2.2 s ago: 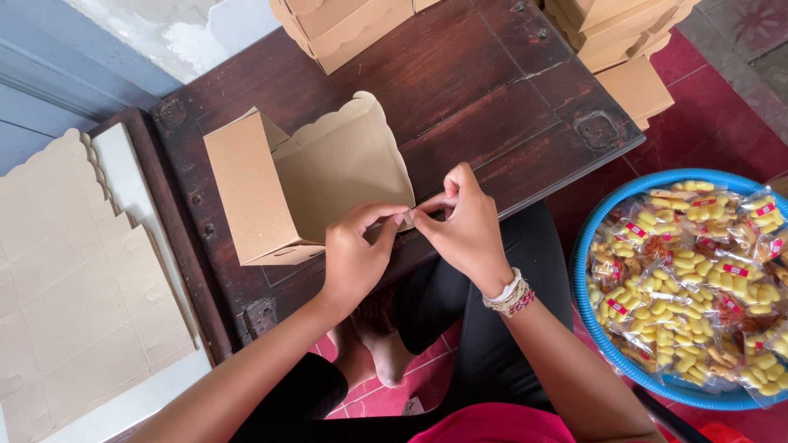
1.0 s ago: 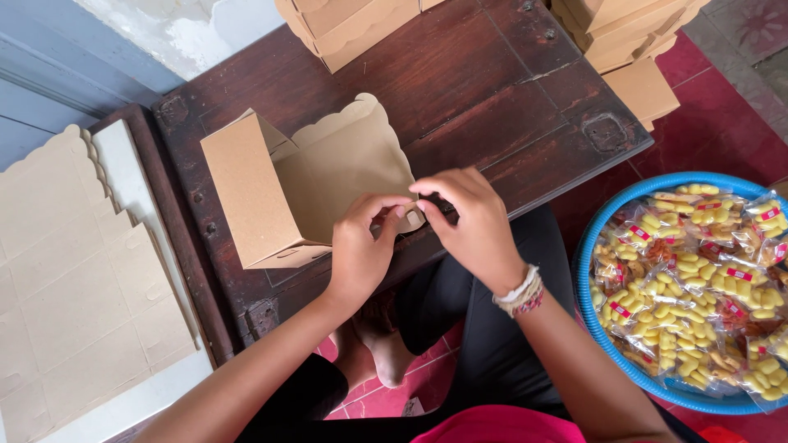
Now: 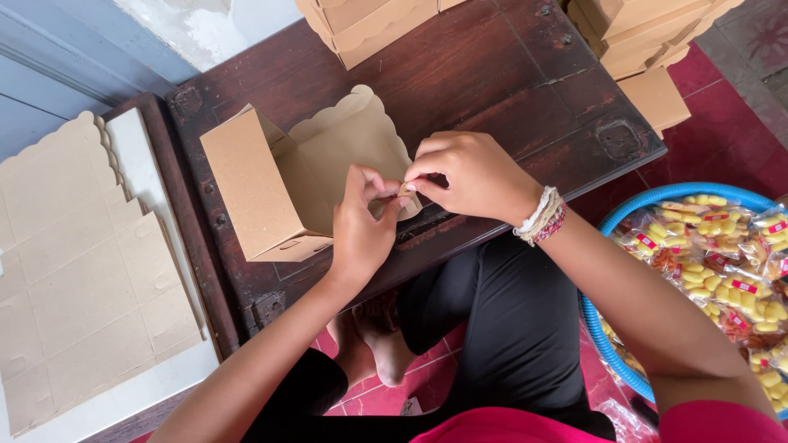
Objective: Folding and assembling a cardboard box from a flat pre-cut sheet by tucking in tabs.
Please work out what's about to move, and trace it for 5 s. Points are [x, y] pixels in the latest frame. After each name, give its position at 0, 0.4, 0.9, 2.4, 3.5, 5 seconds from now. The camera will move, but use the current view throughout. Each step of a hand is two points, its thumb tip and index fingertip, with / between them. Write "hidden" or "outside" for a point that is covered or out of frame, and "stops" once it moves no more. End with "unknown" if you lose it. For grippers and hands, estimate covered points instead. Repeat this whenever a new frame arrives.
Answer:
brown cardboard box with scalloped lid: [305, 178] [306, 178] [307, 178] [317, 177] [323, 177] [327, 176]
left hand: [405, 200]/[383, 191] [402, 190]/[389, 183] [408, 195]/[398, 184] [415, 200]/[424, 188] [417, 196]/[425, 187] [418, 195]/[432, 189]
right hand: [416, 181]/[422, 185] [412, 189]/[409, 174] [414, 202]/[422, 213] [428, 198]/[433, 220] [429, 195]/[426, 211] [432, 195]/[437, 214]

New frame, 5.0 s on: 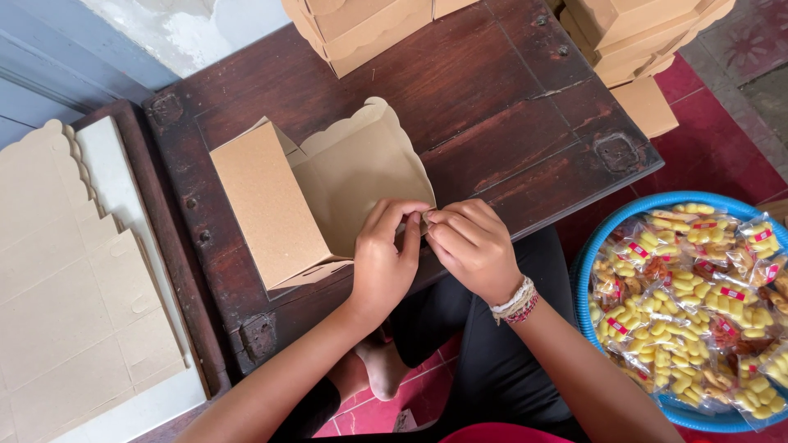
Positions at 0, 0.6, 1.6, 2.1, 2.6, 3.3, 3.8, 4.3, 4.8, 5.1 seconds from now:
brown cardboard box with scalloped lid: [318, 196] [316, 195] [314, 199] [311, 203] [312, 202] [316, 198] [316, 200] [314, 202] [311, 203] [302, 218]
left hand: [413, 215]/[428, 208] [420, 213]/[427, 205] [412, 214]/[426, 206] [413, 214]/[427, 204] [415, 218]/[430, 207] [416, 219]/[427, 210] [416, 218]/[428, 208] [416, 215]/[428, 207] [417, 216]/[425, 207] [403, 207]/[409, 197]
right hand: [428, 215]/[433, 235] [431, 213]/[432, 231] [433, 210]/[427, 222] [429, 212]/[428, 227] [434, 209]/[431, 226] [429, 217]/[430, 233] [429, 216]/[431, 232] [432, 217]/[429, 230] [434, 212]/[430, 225] [428, 218]/[419, 215]

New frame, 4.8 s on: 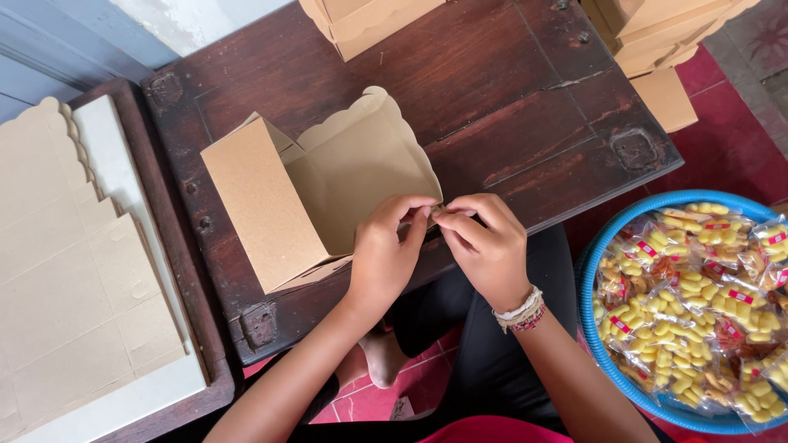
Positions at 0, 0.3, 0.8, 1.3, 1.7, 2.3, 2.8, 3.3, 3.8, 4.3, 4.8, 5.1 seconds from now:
brown cardboard box with scalloped lid: [316, 192] [306, 209] [288, 213] [303, 211] [305, 201] [302, 200] [301, 207] [301, 200] [306, 188] [302, 195] [300, 206] [292, 211]
left hand: [425, 209]/[435, 200] [412, 200]/[418, 190] [372, 211]/[377, 193] [390, 220]/[388, 214] [392, 209]/[384, 205] [384, 213]/[374, 216] [390, 223]/[381, 233] [371, 232]/[364, 239] [374, 229]/[366, 233] [377, 230]/[369, 231] [377, 240]/[375, 231] [354, 239]/[357, 239]
right hand: [444, 206]/[439, 220] [437, 213]/[428, 209] [403, 203]/[427, 175] [408, 210]/[456, 204] [406, 207]/[433, 198] [403, 207]/[428, 215] [402, 203]/[429, 224] [381, 225]/[416, 246] [383, 215]/[416, 244] [385, 211]/[418, 234] [392, 209]/[400, 227] [385, 218]/[383, 216]

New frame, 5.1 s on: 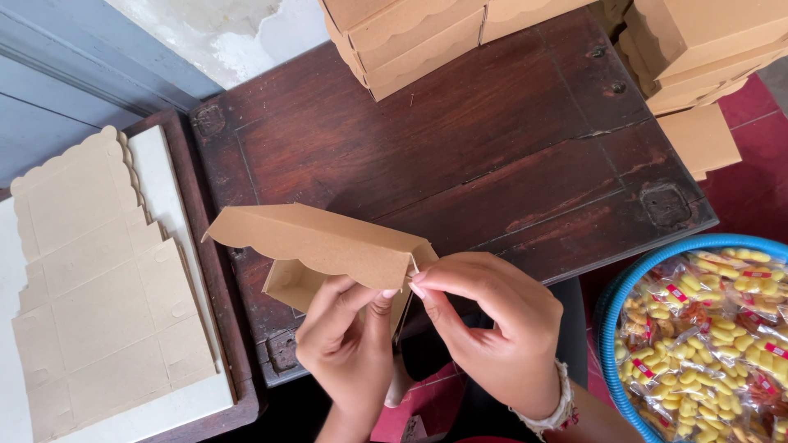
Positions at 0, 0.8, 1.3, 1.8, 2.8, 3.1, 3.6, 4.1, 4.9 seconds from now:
brown cardboard box with scalloped lid: [335, 261] [329, 259] [328, 256] [327, 259] [336, 230] [349, 218] [340, 220] [339, 224] [342, 218]
left hand: [388, 283]/[390, 284] [400, 287]/[398, 290] [403, 289]/[402, 283] [409, 284]/[403, 283] [401, 273]/[394, 269] [405, 274]/[406, 279] [402, 272]/[401, 272] [400, 269]/[394, 262] [402, 271]/[397, 270]
right hand: [421, 276]/[419, 277] [417, 276]/[440, 261] [424, 263]/[442, 261] [424, 271]/[466, 279] [418, 270]/[419, 279] [419, 268]/[423, 289] [414, 273]/[425, 265] [433, 269]/[423, 270] [417, 261]/[436, 262]

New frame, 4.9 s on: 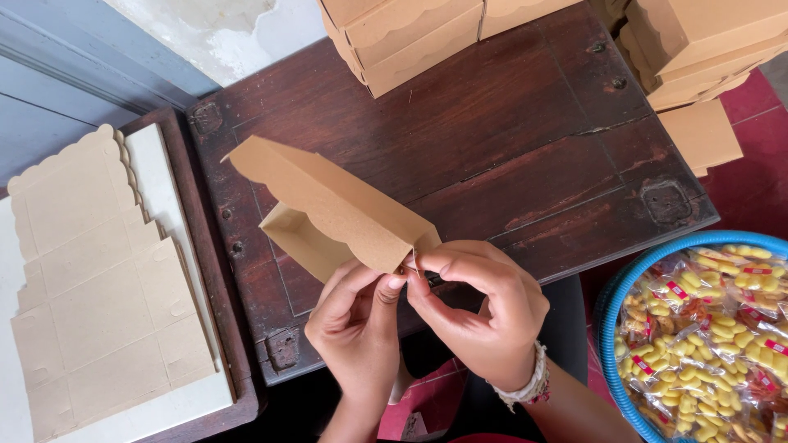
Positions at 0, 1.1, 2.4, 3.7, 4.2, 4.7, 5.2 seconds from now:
brown cardboard box with scalloped lid: [336, 219] [340, 228] [334, 227] [329, 235] [331, 231] [330, 240] [332, 230]
left hand: [398, 273]/[392, 272] [407, 271]/[398, 275] [404, 268]/[400, 268] [401, 266]/[394, 265] [403, 264]/[405, 266] [406, 262]/[404, 255] [406, 258]/[407, 255]
right hand: [412, 263]/[431, 264] [422, 255]/[448, 264] [414, 256]/[412, 259] [427, 258]/[410, 246] [456, 251]/[443, 239] [434, 237]/[427, 238] [428, 236]/[422, 244]

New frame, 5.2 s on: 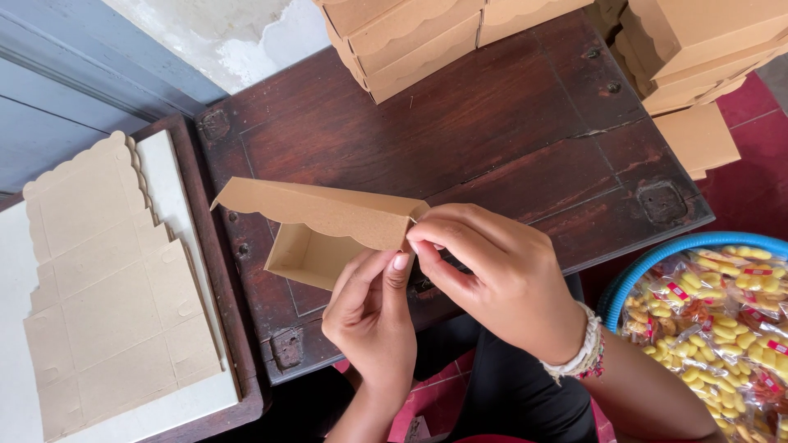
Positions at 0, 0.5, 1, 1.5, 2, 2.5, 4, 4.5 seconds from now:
brown cardboard box with scalloped lid: [330, 229] [326, 230] [335, 205] [330, 211] [336, 227] [336, 227] [336, 235] [334, 253]
left hand: [402, 256]/[402, 253] [399, 259]/[398, 253] [396, 260]/[389, 249] [395, 261]/[394, 256] [396, 260]/[395, 256] [411, 258]/[408, 250] [400, 257]/[390, 254] [391, 251]/[381, 281]
right hand: [421, 234]/[416, 241] [408, 239]/[410, 243] [413, 242]/[409, 249] [412, 239]/[432, 229] [416, 233]/[432, 232] [421, 235]/[454, 239] [420, 247]/[422, 234] [425, 240]/[419, 241]

